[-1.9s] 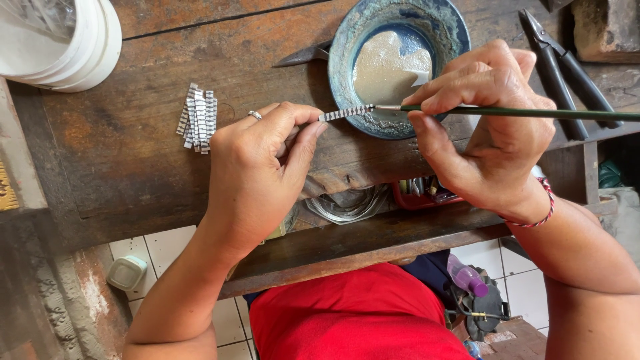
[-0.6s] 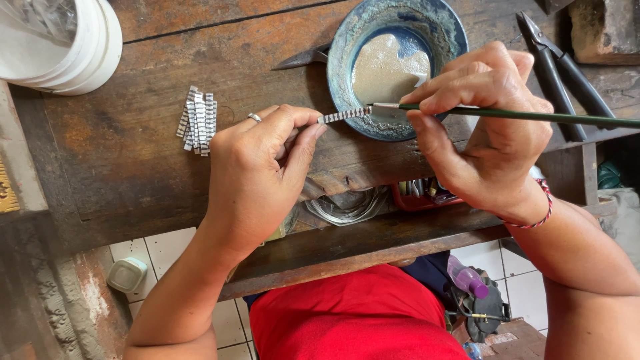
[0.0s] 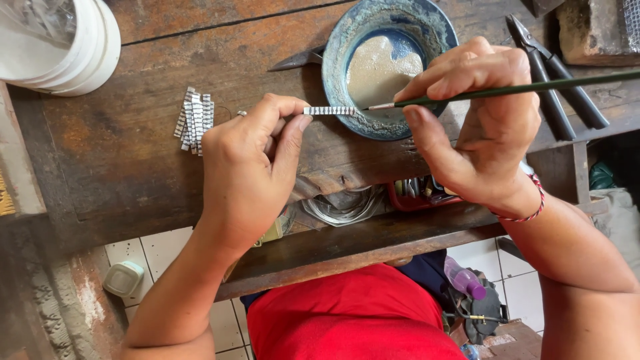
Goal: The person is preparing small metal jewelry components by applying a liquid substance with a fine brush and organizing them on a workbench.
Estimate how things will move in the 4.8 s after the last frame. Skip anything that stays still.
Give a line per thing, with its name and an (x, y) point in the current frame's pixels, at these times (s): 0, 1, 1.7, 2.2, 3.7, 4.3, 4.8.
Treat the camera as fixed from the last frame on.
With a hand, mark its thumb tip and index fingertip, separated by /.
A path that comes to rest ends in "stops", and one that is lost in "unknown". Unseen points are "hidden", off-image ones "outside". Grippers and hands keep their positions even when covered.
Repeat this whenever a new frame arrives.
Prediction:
green fine paintbrush: (505, 91) (498, 87) (498, 89) (512, 70) (525, 40) (463, 161) (462, 154)
left hand: (303, 115)/(303, 118) (305, 118)/(305, 121) (305, 119)/(305, 121) (305, 118)/(305, 120) (319, 125)/(317, 129) (319, 128)/(317, 135) (319, 128)/(317, 136)
right hand: (413, 101)/(447, 93) (399, 105)/(438, 89) (400, 107)/(438, 91) (445, 75)/(486, 63) (455, 43)/(476, 41) (386, 116)/(395, 127) (384, 104)/(395, 121)

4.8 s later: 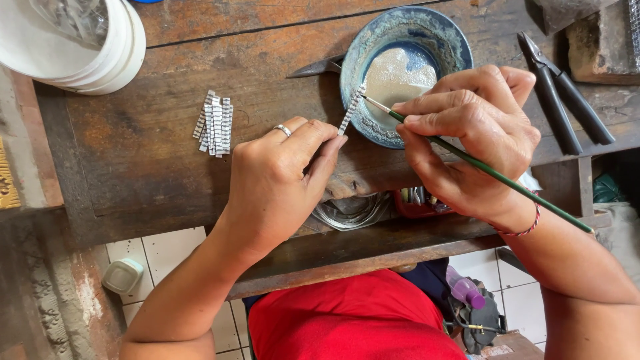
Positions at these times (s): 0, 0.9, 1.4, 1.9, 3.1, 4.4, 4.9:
green fine paintbrush: (478, 164) (479, 164) (480, 164) (480, 163) (556, 60) (537, 67) (515, 140)
right hand: (402, 113)/(413, 130) (404, 115)/(414, 129) (404, 114)/(413, 129) (406, 113)/(416, 128) (486, 46)/(539, 27) (468, 57)/(504, 49) (431, 114)/(451, 122)

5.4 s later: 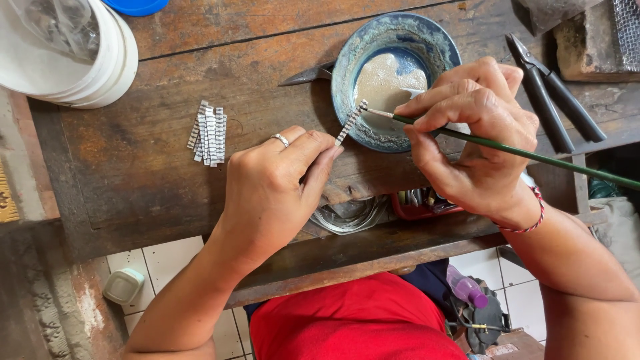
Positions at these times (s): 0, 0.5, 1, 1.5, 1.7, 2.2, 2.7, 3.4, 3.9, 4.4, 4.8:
green fine paintbrush: (503, 147) (503, 148) (501, 148) (502, 147) (502, 148) (504, 150) (503, 150) (533, 57) (517, 71) (520, 67) (521, 78)
right hand: (412, 118)/(426, 130) (411, 117)/(425, 130) (411, 118)/(427, 130) (411, 119)/(428, 132) (412, 119)/(428, 132) (413, 120)/(430, 132) (413, 120)/(429, 131) (469, 57)/(493, 53) (449, 69)/(465, 71) (456, 67)/(482, 61) (457, 72)/(468, 81)

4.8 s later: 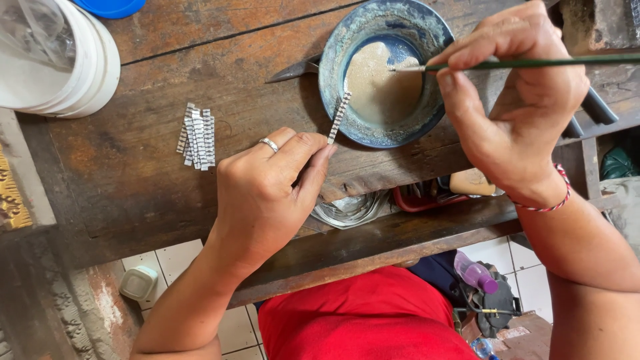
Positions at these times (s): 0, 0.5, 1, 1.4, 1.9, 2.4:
green fine paintbrush: (518, 63) (468, 176) stops
right hand: (449, 60)/(460, 68) (392, 134)/(403, 141) (386, 134)/(396, 141) (387, 135)/(395, 141) (389, 135)/(396, 141) (392, 137)/(400, 145)

